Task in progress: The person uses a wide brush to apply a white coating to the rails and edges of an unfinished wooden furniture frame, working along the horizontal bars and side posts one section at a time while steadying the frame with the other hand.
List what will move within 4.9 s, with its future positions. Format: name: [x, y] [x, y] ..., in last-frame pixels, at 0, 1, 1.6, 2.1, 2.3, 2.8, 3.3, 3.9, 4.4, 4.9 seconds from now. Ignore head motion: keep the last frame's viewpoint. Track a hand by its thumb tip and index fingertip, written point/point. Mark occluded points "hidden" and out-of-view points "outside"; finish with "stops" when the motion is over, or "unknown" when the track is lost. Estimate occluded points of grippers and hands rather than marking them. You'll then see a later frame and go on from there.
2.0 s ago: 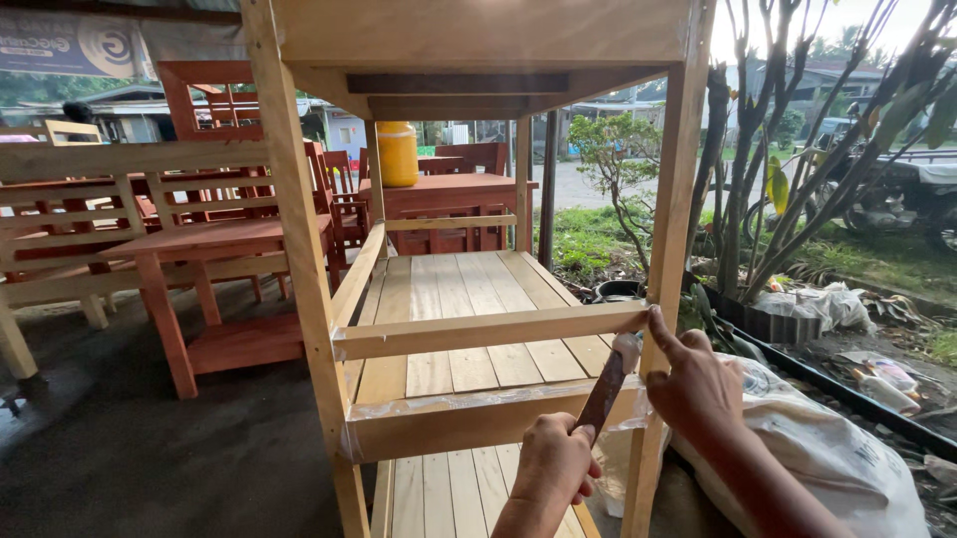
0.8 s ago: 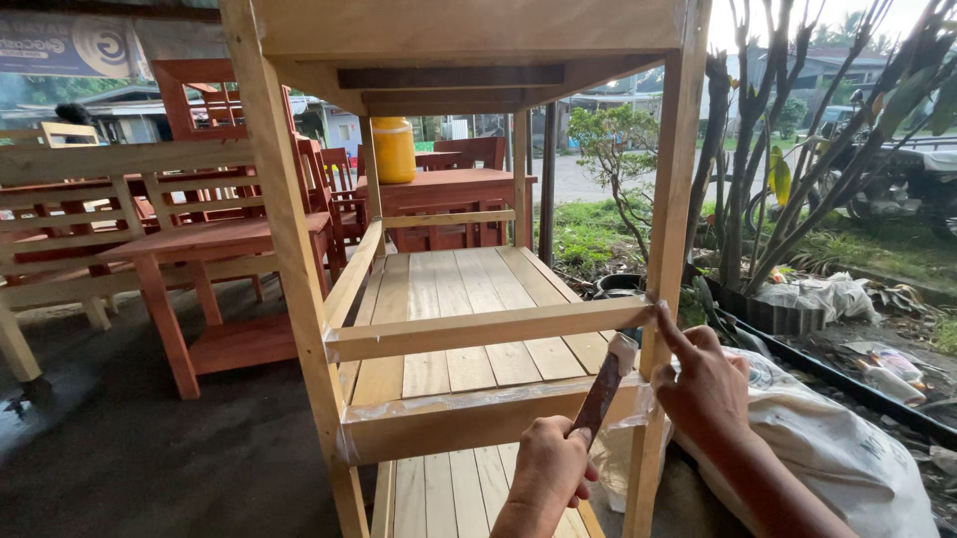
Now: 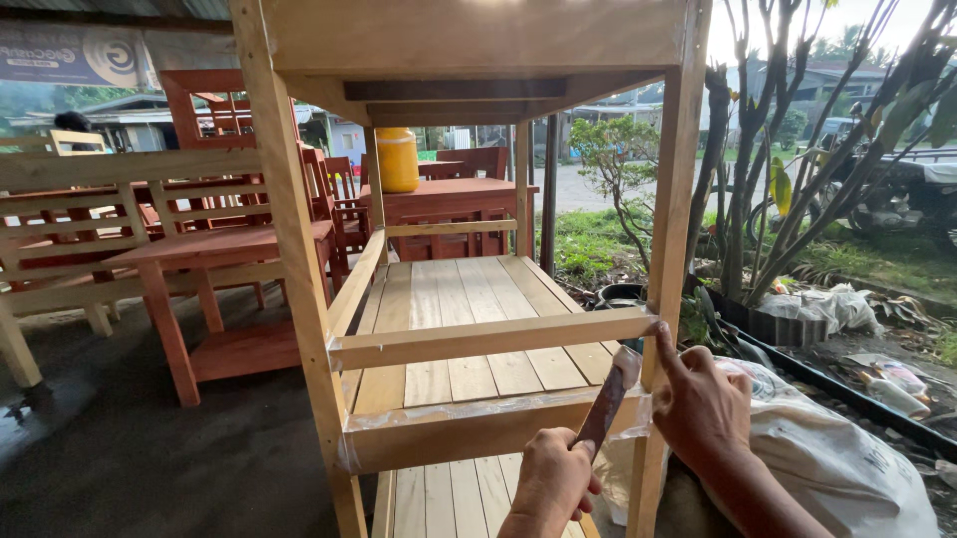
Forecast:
flat wooden applicator stick with white paste on its tip: [609, 402] [611, 401] [610, 398] [600, 400] [600, 402] [594, 403] [590, 408] stops
left hand: [588, 440]/[595, 459] [591, 439]/[597, 464] [588, 436]/[597, 459] [579, 440]/[588, 461] [577, 441]/[586, 462] [574, 442]/[581, 463] [572, 449]/[579, 469] stops
right hand: [666, 391]/[660, 320] [664, 326]/[645, 307] [683, 355]/[657, 311] [666, 383]/[649, 330] [668, 383]/[652, 345] [661, 391]/[644, 347] [666, 425]/[646, 387] [663, 446]/[629, 397] [664, 447]/[636, 382] [652, 426]/[634, 378]

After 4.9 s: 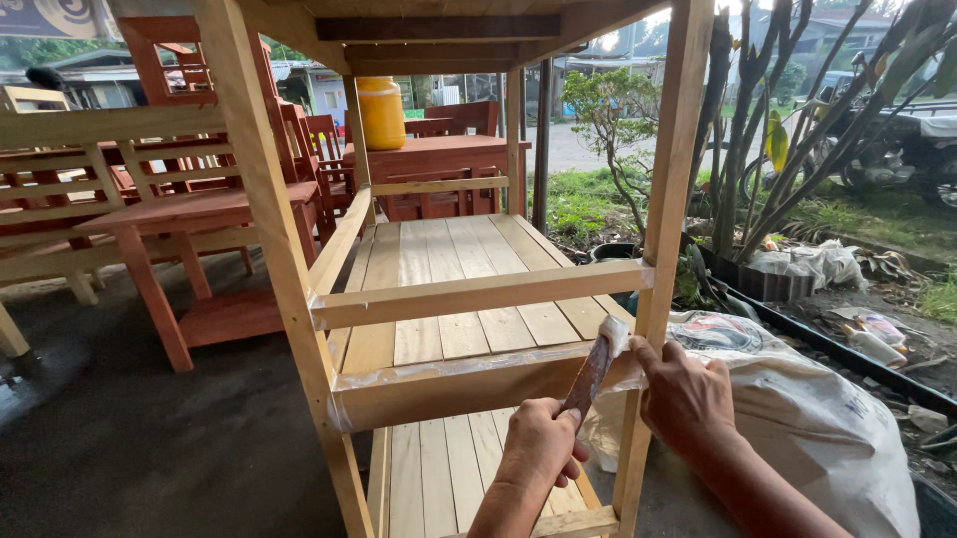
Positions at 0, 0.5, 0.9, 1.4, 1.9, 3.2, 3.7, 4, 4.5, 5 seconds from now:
flat wooden applicator stick with white paste on its tip: [594, 369] [592, 372] [592, 375] [591, 375] [568, 369] [570, 413] [570, 464] [563, 467] [566, 484] [569, 483]
left hand: [573, 409]/[581, 422] [571, 413]/[577, 432] [571, 415]/[577, 435] [572, 415]/[577, 431] [550, 412]/[560, 430] [551, 455]/[556, 476] [549, 496]/[550, 517] [545, 501]/[547, 521] [551, 514]/[545, 523] [554, 514]/[549, 523]
right hand: [656, 382]/[639, 335] [657, 423]/[646, 354] [655, 418]/[639, 376] [653, 426]/[632, 367] [633, 425]/[620, 367] [616, 457]/[590, 418] [615, 533]/[600, 476] [611, 527]/[597, 471] [611, 537]/[605, 491] outside/[605, 485]

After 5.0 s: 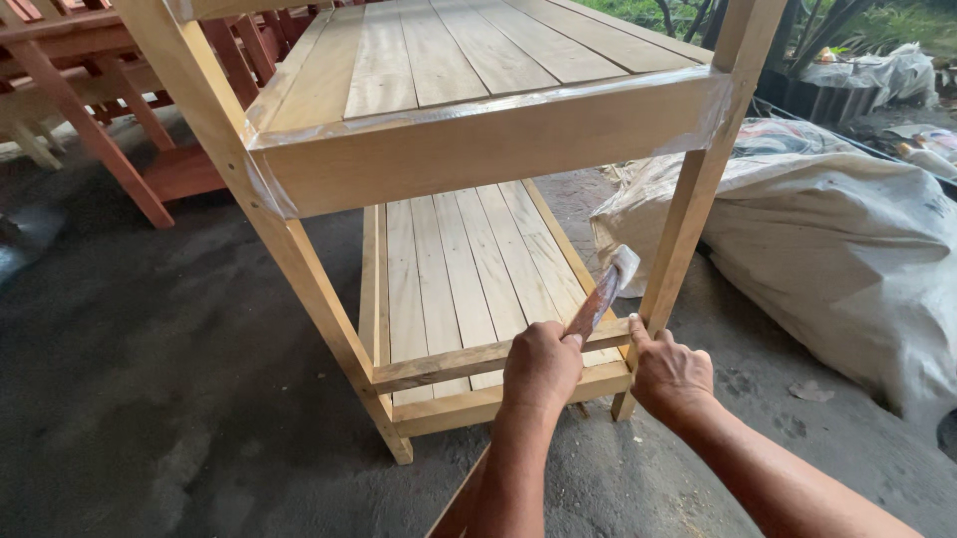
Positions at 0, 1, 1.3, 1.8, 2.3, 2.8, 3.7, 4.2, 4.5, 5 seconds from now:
flat wooden applicator stick with white paste on its tip: [598, 300] [611, 303] [613, 303] [616, 309] [612, 314] [605, 312] [599, 315] [597, 321] stops
left hand: [580, 334]/[572, 345] [590, 335]/[583, 342] [593, 337]/[585, 346] [595, 341]/[588, 343] [589, 344]/[586, 354] [585, 345]/[587, 357] [576, 348]/[575, 364] [574, 356]/[574, 373] [577, 353]/[577, 370] [579, 352]/[580, 369]
right hand: [643, 360]/[636, 305] [638, 362]/[641, 304] [642, 355]/[642, 309] [647, 371]/[659, 321] [660, 344]/[654, 287] [658, 346]/[648, 309] [642, 374]/[661, 324] [629, 392]/[666, 324] [634, 403]/[667, 332] [679, 394]/[662, 330]

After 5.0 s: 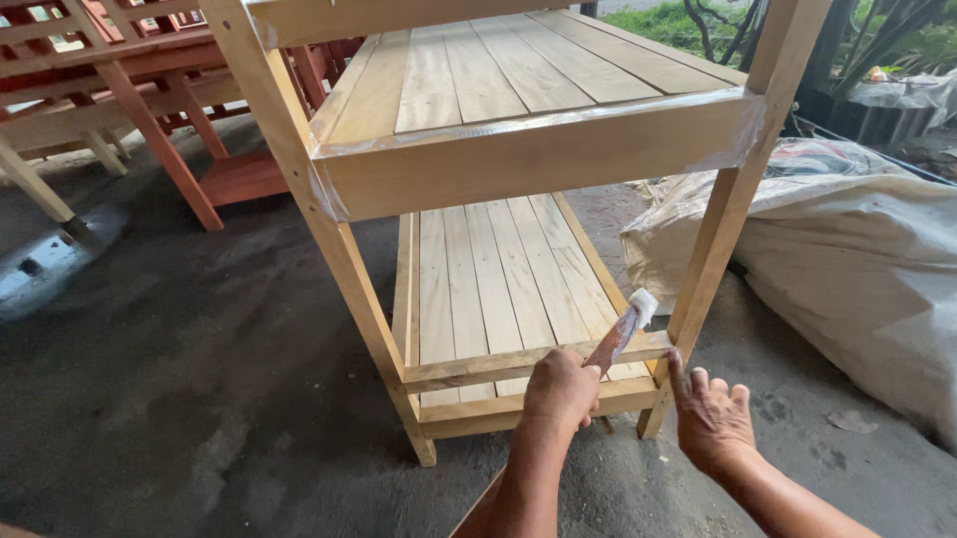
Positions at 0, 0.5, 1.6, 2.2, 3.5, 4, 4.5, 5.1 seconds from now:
right hand: [693, 408]/[676, 343] [700, 407]/[675, 348] [708, 394]/[674, 339] [705, 385]/[665, 338] [700, 409]/[672, 355] [700, 415]/[677, 359] [696, 396]/[680, 348] [689, 400]/[676, 348]

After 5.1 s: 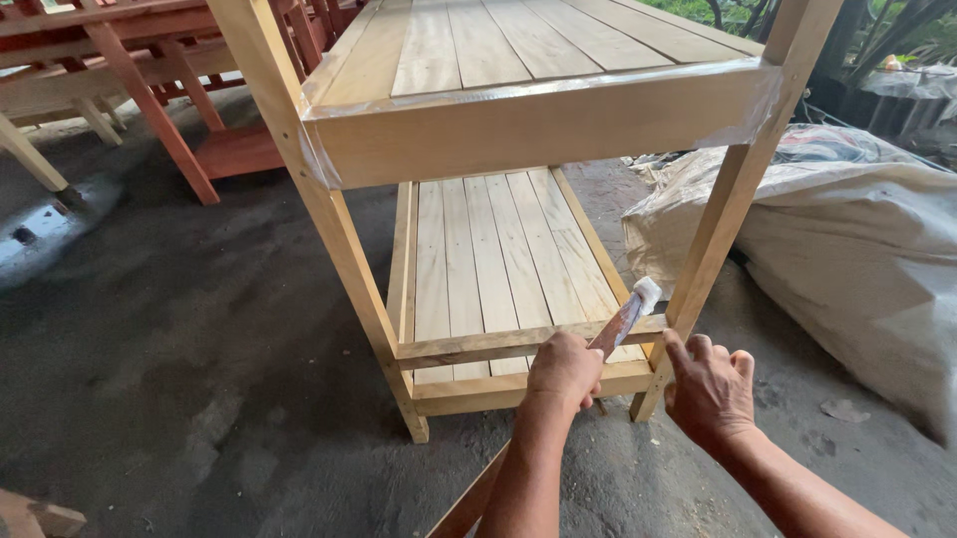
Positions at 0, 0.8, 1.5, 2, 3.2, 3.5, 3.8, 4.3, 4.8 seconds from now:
right hand: [681, 383]/[671, 332] [669, 422]/[650, 359] [648, 399]/[642, 366] [667, 421]/[647, 357] [646, 401]/[648, 352] [659, 420]/[656, 362] [666, 423]/[658, 363] [674, 373]/[665, 348] [665, 352]/[653, 310]

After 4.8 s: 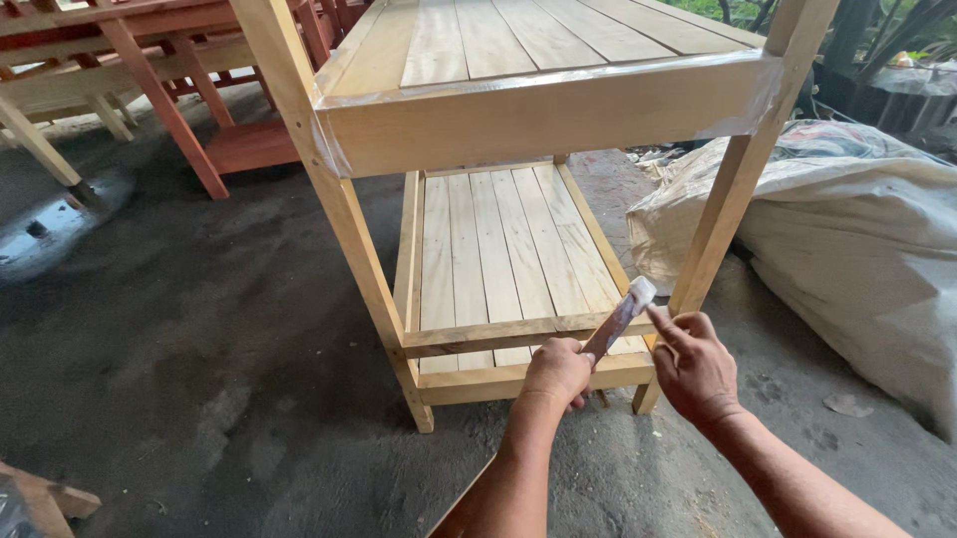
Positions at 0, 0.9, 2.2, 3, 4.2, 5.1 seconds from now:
right hand: [663, 346]/[651, 305] [668, 381]/[649, 348] [650, 398]/[646, 345] [667, 410]/[657, 357] [652, 401]/[648, 351] [645, 368]/[687, 314]

